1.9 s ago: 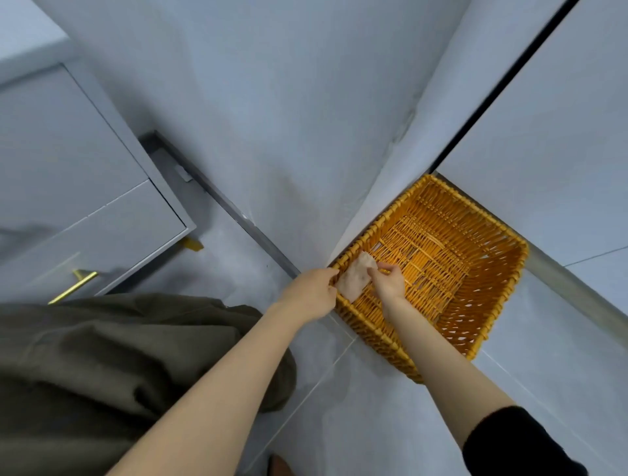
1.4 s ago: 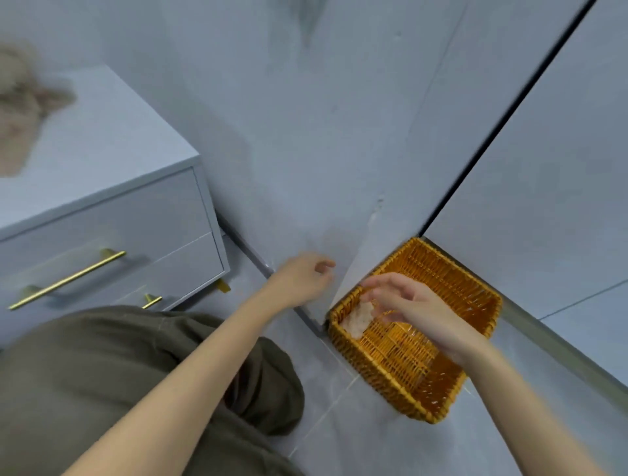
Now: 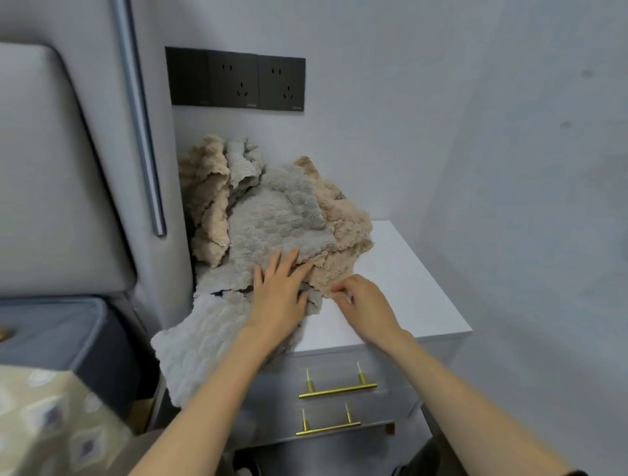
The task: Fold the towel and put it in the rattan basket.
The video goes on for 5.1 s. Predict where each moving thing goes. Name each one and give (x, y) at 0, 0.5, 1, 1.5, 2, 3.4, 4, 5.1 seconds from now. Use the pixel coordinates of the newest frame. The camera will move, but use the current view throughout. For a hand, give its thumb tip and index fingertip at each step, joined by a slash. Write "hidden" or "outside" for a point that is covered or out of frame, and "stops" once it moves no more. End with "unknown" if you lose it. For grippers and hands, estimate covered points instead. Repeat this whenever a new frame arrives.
beige textured towel: (332, 267) (331, 265) (349, 252) (392, 279) (384, 285) (423, 340) (427, 317) (414, 309)
left hand: (304, 287)/(310, 256) (302, 268)/(303, 245) (290, 288)/(315, 243) (295, 290)/(303, 262) (353, 263)/(372, 239) (366, 303)/(342, 331) (357, 275)/(361, 265) (340, 256)/(336, 261)
right hand: (336, 293)/(332, 289) (352, 280)/(347, 283) (409, 257)/(399, 258) (501, 275)/(496, 263) (420, 298)/(416, 285) (483, 327)/(496, 310) (516, 292)/(521, 277) (496, 270)/(494, 274)

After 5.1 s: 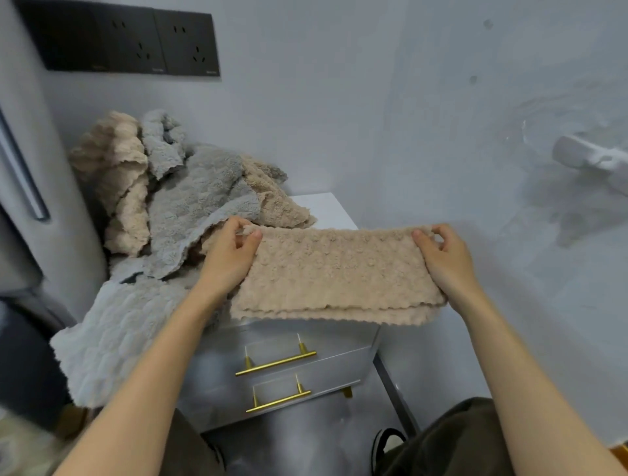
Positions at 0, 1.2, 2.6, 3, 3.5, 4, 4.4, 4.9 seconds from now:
beige textured towel: (339, 274) (335, 265) (343, 278) (332, 269) (324, 268) (322, 263) (345, 260) (343, 258)
left hand: (261, 227)/(259, 233) (266, 267)/(267, 262) (316, 277)/(315, 269) (309, 281)/(309, 266) (278, 282)/(287, 272) (284, 307)/(291, 280) (320, 298)/(328, 285) (315, 285)/(293, 302)
right hand: (416, 228)/(417, 232) (406, 247)/(412, 257) (404, 231)/(395, 222) (372, 215)/(372, 190) (346, 310)/(328, 291) (333, 320)/(329, 300) (388, 298)/(377, 289) (377, 285)/(374, 296)

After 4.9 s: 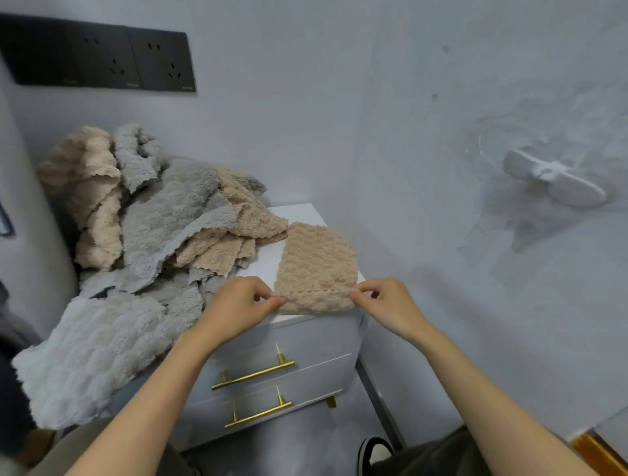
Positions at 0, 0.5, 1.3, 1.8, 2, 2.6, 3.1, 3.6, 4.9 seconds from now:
left hand: (290, 295)/(268, 312) (295, 288)/(277, 312) (303, 307)/(310, 288) (295, 281)/(288, 294) (292, 280)/(286, 286) (304, 299)/(314, 286) (287, 288)/(305, 275) (281, 289)/(291, 278) (287, 282)/(292, 277)
right hand: (351, 293)/(348, 304) (356, 298)/(361, 298) (356, 311)/(339, 295) (357, 286)/(355, 286) (357, 282)/(362, 279) (345, 300)/(332, 285) (362, 294)/(342, 275) (347, 285)/(351, 293) (348, 285)/(338, 276)

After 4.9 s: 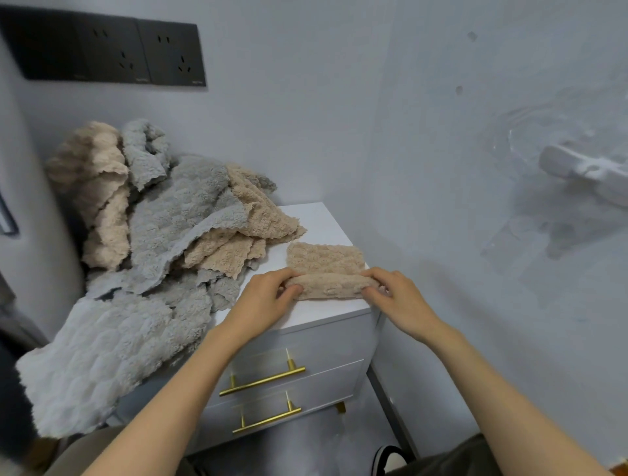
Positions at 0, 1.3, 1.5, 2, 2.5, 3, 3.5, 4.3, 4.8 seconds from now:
beige textured towel: (328, 273) (326, 272) (326, 272) (327, 280) (324, 280) (338, 288) (477, 372) outside outside
left hand: (301, 285)/(305, 279) (306, 295)/(315, 276) (299, 289)/(307, 269) (299, 268)/(286, 285) (300, 267)/(287, 284) (307, 262)/(299, 270) (401, 277)/(390, 282) outside outside
right hand: (365, 288)/(354, 280) (355, 292)/(343, 271) (360, 288)/(346, 265) (359, 275)/(367, 290) (353, 273)/(357, 281) (372, 274)/(361, 275) (447, 314)/(426, 300) outside outside

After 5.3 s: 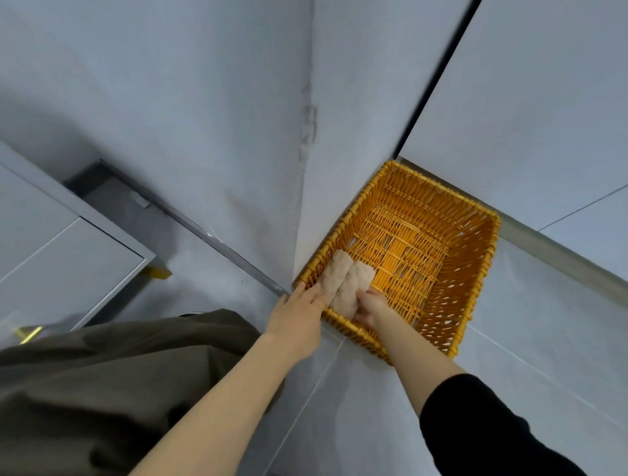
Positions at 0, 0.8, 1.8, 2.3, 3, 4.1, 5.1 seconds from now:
beige textured towel: (335, 275) (338, 281) outside hidden hidden hidden hidden
beige textured towel: (353, 289) (354, 295) outside hidden hidden hidden hidden
left hand: (320, 314)/(329, 282) (329, 294)/(332, 279) unknown

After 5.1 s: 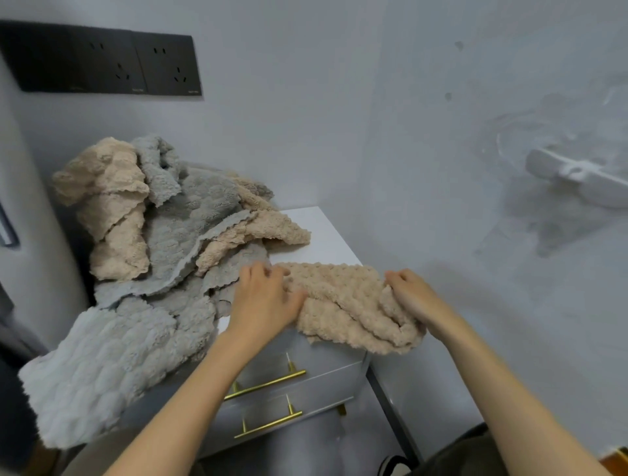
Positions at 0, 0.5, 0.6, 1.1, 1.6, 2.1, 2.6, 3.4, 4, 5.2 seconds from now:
beige textured towel: (351, 306) (357, 323) (355, 321) (302, 320) (307, 327) (317, 303) (316, 275) (321, 282) (322, 280) (325, 286)
left hand: (304, 285)/(286, 267) (301, 300)/(283, 315) (293, 278)/(285, 290) (249, 267)/(243, 289) (252, 297)/(248, 306) (248, 273)/(224, 250) (232, 245)/(234, 255) (258, 241)/(252, 245) (269, 289)/(275, 281) (285, 304)/(272, 312)
right hand: (387, 271)/(387, 291) (392, 308)/(408, 311) (392, 276)/(401, 288) (355, 309)/(387, 298) (369, 317)/(369, 320) (390, 268)/(383, 264) (409, 248)/(408, 250) (395, 235)/(397, 237) (387, 274)/(393, 282) (393, 290)/(394, 306)

